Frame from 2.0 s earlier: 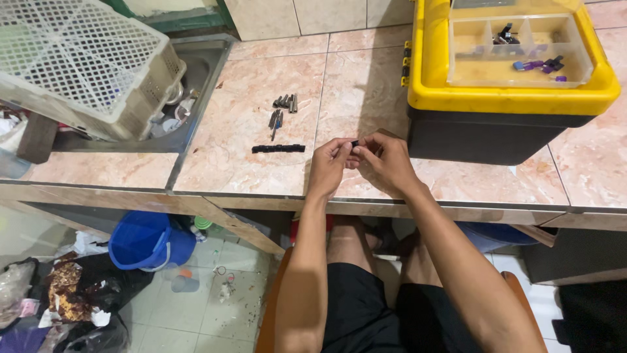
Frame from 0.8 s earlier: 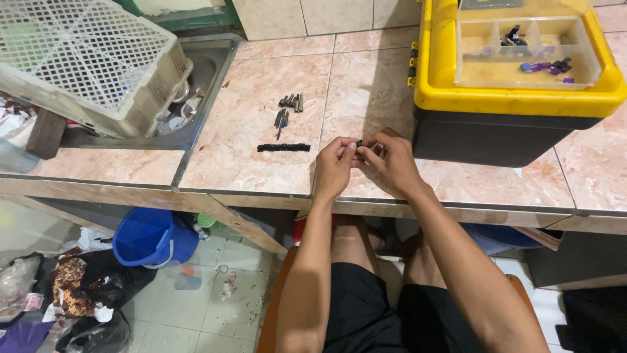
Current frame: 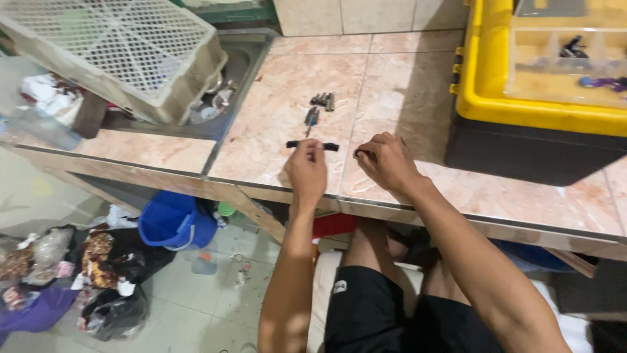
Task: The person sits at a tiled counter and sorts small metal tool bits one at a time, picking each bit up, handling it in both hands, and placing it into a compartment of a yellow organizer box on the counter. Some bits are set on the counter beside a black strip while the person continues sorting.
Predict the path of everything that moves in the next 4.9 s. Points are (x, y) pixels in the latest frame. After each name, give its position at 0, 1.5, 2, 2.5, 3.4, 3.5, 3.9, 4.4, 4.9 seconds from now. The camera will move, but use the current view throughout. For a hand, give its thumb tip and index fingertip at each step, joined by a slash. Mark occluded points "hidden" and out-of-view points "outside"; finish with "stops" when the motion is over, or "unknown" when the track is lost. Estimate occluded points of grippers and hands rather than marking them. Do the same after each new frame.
small black and red square piece: hidden hidden hidden hidden (572, 42) (580, 32) (496, 81) (392, 152) (392, 151)
left hand: (320, 145)/(319, 143) (288, 140)/(283, 136) (515, 60)/(515, 52) (567, 41)/(562, 37) (580, 27)/(570, 28) (586, 17)/(574, 20) (488, 75)/(483, 85) (386, 149)/(386, 152) (387, 147)/(386, 150)
right hand: (362, 156)/(361, 153) (374, 156)/(373, 142) (622, 61)/(626, 59) (599, 48)/(597, 40) (593, 54)/(590, 52) (598, 55)/(598, 49) (497, 133)/(508, 125) (399, 157)/(404, 145) (394, 158)/(392, 146)

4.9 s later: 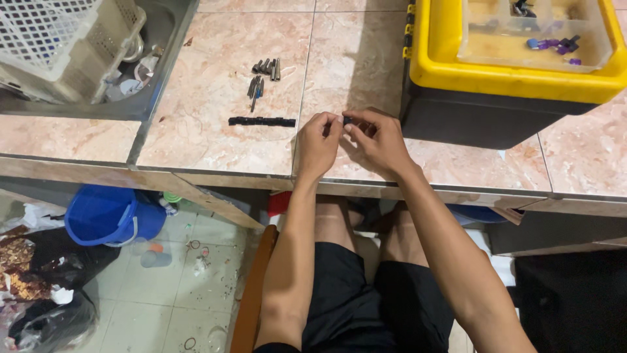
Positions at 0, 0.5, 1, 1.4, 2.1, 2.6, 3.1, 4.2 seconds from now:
left hand: (340, 116)/(340, 120) (343, 124)/(344, 116) (350, 129)/(348, 120) (353, 133)/(349, 122) (356, 130)/(353, 118) (349, 123)/(351, 121) (348, 122)/(352, 122) (350, 126)/(351, 122)
right hand: (349, 128)/(345, 114) (351, 132)/(347, 121) (355, 130)/(352, 120) (357, 131)/(356, 120) (358, 130)/(356, 125) (358, 128)/(356, 126) (358, 129)/(354, 133) (362, 125)/(357, 125)

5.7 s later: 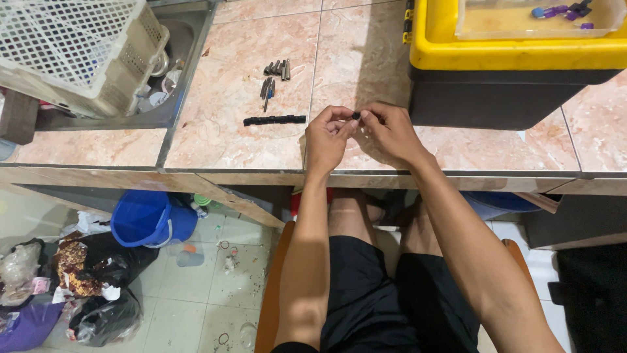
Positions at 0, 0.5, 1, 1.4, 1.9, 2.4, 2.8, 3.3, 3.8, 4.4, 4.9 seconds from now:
small black and red square piece: (356, 116) (355, 115) (335, 122) (311, 120) stops
left hand: (356, 122)/(353, 114) (353, 120)/(352, 113) (270, 116)/(267, 111) (240, 126)/(235, 118) (242, 126)/(240, 117) (233, 128)/(229, 121) (310, 84)/(308, 76) outside outside outside outside
right hand: (363, 114)/(361, 114) (359, 120)/(357, 111) (338, 125)/(338, 120) (309, 121)/(309, 117) (302, 122)/(301, 116) (307, 123)/(309, 112) (391, 103)/(394, 97) outside outside outside outside

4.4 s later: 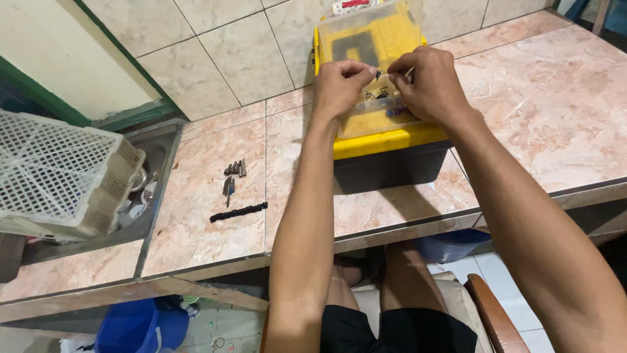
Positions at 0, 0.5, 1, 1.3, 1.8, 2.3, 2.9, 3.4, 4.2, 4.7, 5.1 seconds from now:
small black and red square piece: (377, 74) (333, 99) (292, 185) (301, 195) (304, 199) (298, 201) (303, 201) (304, 201) (304, 198) (305, 197) (309, 201)
left hand: (374, 70)/(372, 71) (324, 92)/(332, 89) (289, 181)/(292, 177) (297, 193)/(301, 191) (299, 198)/(300, 193) (296, 200)/(301, 191) (307, 209)/(304, 192) (301, 201)/(306, 195) (303, 202)/(308, 204) (305, 204)/(303, 192) (308, 206)/(306, 198)
right hand: (394, 77)/(392, 68) (341, 103)/(342, 96) (293, 184)/(291, 184) (302, 196)/(300, 198) (305, 200)/(307, 196) (306, 205)/(307, 200) (307, 201)/(309, 199) (306, 204)/(305, 194) (308, 197)/(310, 196) (311, 200)/(310, 197) (312, 202)/(309, 197)

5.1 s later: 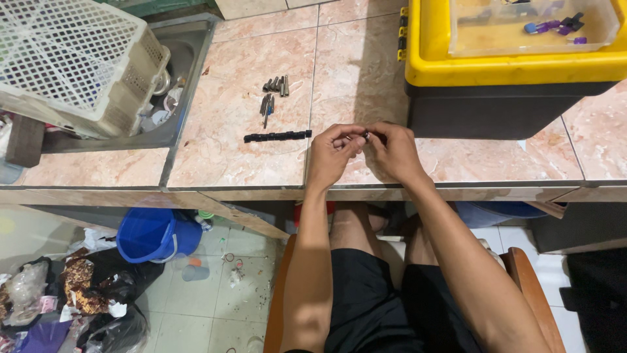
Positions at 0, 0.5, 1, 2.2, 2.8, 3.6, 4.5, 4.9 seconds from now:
small black and red square piece: (365, 134) (366, 139) (362, 135) (362, 133) (362, 130) (356, 133) (340, 141) (315, 134)
left hand: (363, 141)/(361, 131) (367, 148)/(365, 135) (357, 137)/(360, 129) (356, 133)/(359, 132) (358, 134)/(359, 132) (353, 135)/(357, 125) (282, 136)/(281, 129) (259, 144)/(251, 134)
right hand: (369, 136)/(366, 129) (370, 138)/(365, 128) (368, 132)/(366, 126) (367, 133)/(369, 135) (365, 134)/(367, 135) (361, 140)/(362, 129) (340, 147)/(342, 136) (313, 140)/(315, 132)

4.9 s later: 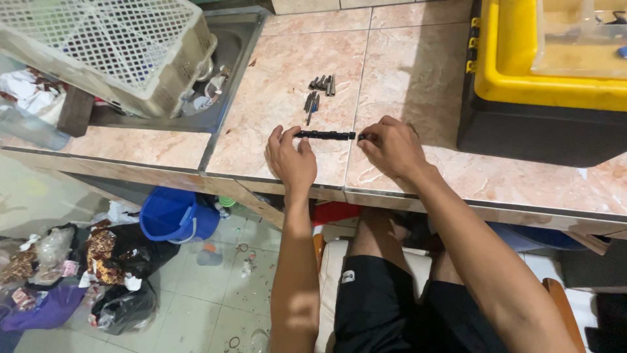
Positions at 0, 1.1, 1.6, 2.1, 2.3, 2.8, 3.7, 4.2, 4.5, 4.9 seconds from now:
small black and red square piece: hidden hidden hidden hidden hidden hidden outside (469, 94) (406, 145) (404, 155)
left hand: (305, 141)/(299, 130) (309, 141)/(295, 128) (386, 132)/(384, 125) outside outside outside/(611, 8) outside (460, 95)/(454, 76) (411, 148)/(407, 136) (408, 160)/(406, 148)
right hand: (363, 143)/(365, 135) (361, 146)/(367, 130) (438, 159)/(441, 152) outside outside outside outside (486, 131)/(494, 118) (415, 154)/(417, 135) (413, 156)/(414, 149)

